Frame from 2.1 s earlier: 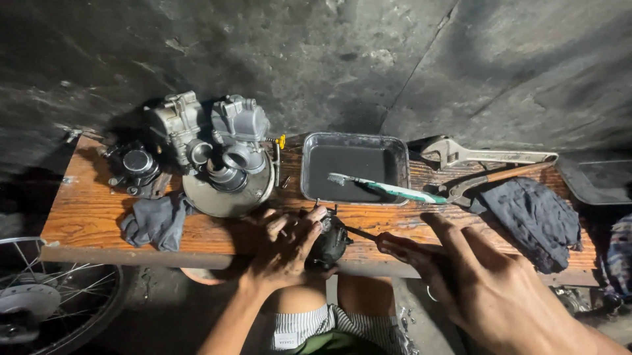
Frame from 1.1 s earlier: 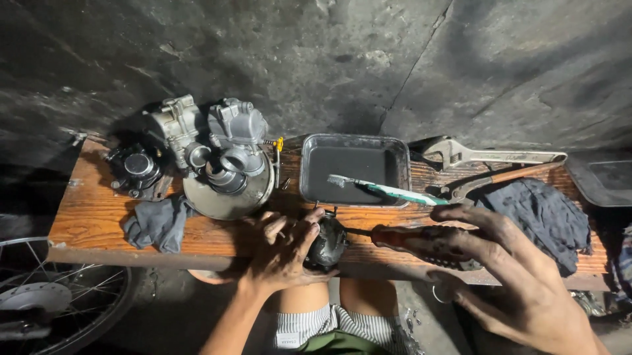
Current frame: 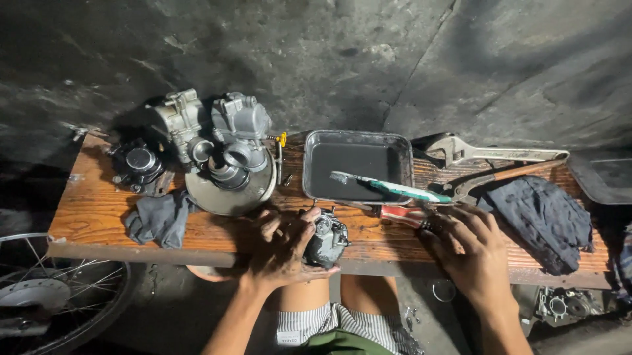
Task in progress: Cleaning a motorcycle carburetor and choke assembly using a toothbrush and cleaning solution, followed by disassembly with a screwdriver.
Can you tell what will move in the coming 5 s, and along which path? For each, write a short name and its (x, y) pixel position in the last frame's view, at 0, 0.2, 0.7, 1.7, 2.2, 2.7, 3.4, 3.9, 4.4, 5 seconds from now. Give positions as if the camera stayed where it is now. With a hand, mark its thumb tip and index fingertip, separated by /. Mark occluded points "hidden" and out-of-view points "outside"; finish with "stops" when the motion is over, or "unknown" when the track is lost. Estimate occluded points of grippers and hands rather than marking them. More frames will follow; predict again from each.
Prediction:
red and black handled screwdriver: (407, 216) (436, 222) (436, 222) (436, 222) (436, 222) (417, 217) (392, 212) (427, 234) (415, 254) (406, 254)
left hand: (340, 269)/(310, 225) (341, 267)/(310, 225) (340, 266)/(311, 223) (304, 245)/(303, 218) (307, 221)/(304, 214) (333, 263)/(304, 215) (337, 263)/(306, 224) stops
right hand: (427, 235)/(433, 215) (382, 245)/(388, 232) (355, 231)/(369, 234) (353, 222)/(370, 227) (357, 225)/(359, 228) (360, 227)/(359, 220) (420, 235)/(415, 196) (453, 253)/(449, 225) (432, 269)/(433, 249) (434, 288)/(417, 269)

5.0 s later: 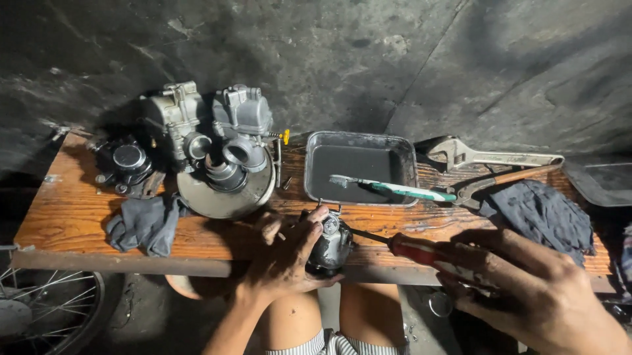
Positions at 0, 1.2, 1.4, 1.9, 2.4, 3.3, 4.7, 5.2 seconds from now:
red and black handled screwdriver: (430, 255) (413, 233) (420, 235) (442, 225) (451, 220) (439, 220) (440, 229) (440, 234)
left hand: (347, 275)/(318, 226) (343, 277)/(325, 219) (344, 274)/(319, 226) (343, 271)/(317, 224) (344, 274)/(316, 224) (344, 274)/(317, 223) (340, 279)/(323, 213) (339, 278)/(317, 220)
right hand: (458, 294)/(439, 273) (444, 288)/(426, 248) (466, 268)/(442, 253) (465, 255)/(484, 254) (457, 256)/(502, 222) (452, 248)/(522, 216) (464, 261)/(515, 233) (461, 259)/(499, 227)

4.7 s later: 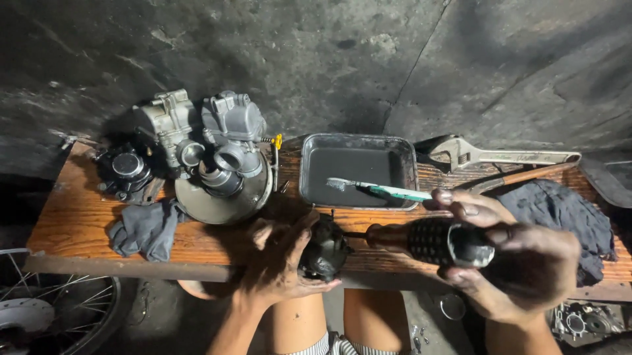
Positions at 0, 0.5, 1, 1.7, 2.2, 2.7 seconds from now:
red and black handled screwdriver: (425, 241) (432, 251) (433, 241) (448, 249) (465, 220) (413, 209)
left hand: (336, 286)/(315, 219) (336, 284)/(308, 227) (336, 282)/(306, 226) (336, 281)/(298, 236) (331, 287)/(304, 233) (333, 286)/(308, 230)
right hand: (452, 275)/(506, 245) (451, 272)/(491, 238) (447, 268)/(492, 238) (474, 286)/(524, 255) (503, 235)/(532, 217) (432, 242)/(450, 225)

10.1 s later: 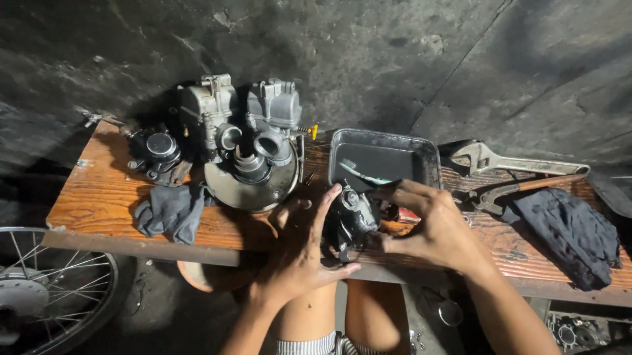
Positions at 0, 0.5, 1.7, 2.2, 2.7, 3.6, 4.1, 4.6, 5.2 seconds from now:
red and black handled screwdriver: (407, 214) (407, 214) (476, 259) (459, 257) (458, 240) (437, 243) (444, 218) (444, 220) (438, 211)
left hand: (358, 269)/(331, 195) (351, 273)/(338, 201) (360, 266)/(335, 226) (358, 264)/(340, 223) (358, 262)/(338, 225) (360, 261)/(337, 218) (363, 261)/(338, 210) (363, 262)/(335, 213) (358, 261)/(336, 215)
right hand: (380, 250)/(389, 196) (437, 242)/(441, 197) (498, 271)/(510, 254) (479, 267)/(486, 250) (473, 245)/(477, 224) (481, 253)/(477, 213) (495, 244)/(535, 190) (504, 237)/(532, 193) (495, 212)/(530, 190)

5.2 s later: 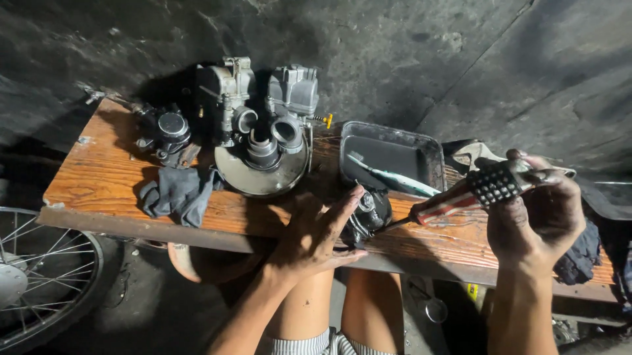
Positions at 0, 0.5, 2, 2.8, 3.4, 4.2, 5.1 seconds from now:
red and black handled screwdriver: (464, 195) (471, 211) (467, 214) (472, 209) (473, 212) (489, 220) (455, 217)
right hand: (507, 202)/(543, 181) (513, 225)/(558, 193) (517, 209)/(554, 213) (535, 225)/(556, 215) (519, 209)/(559, 214) (550, 216)/(574, 220) (490, 231)/(514, 221)

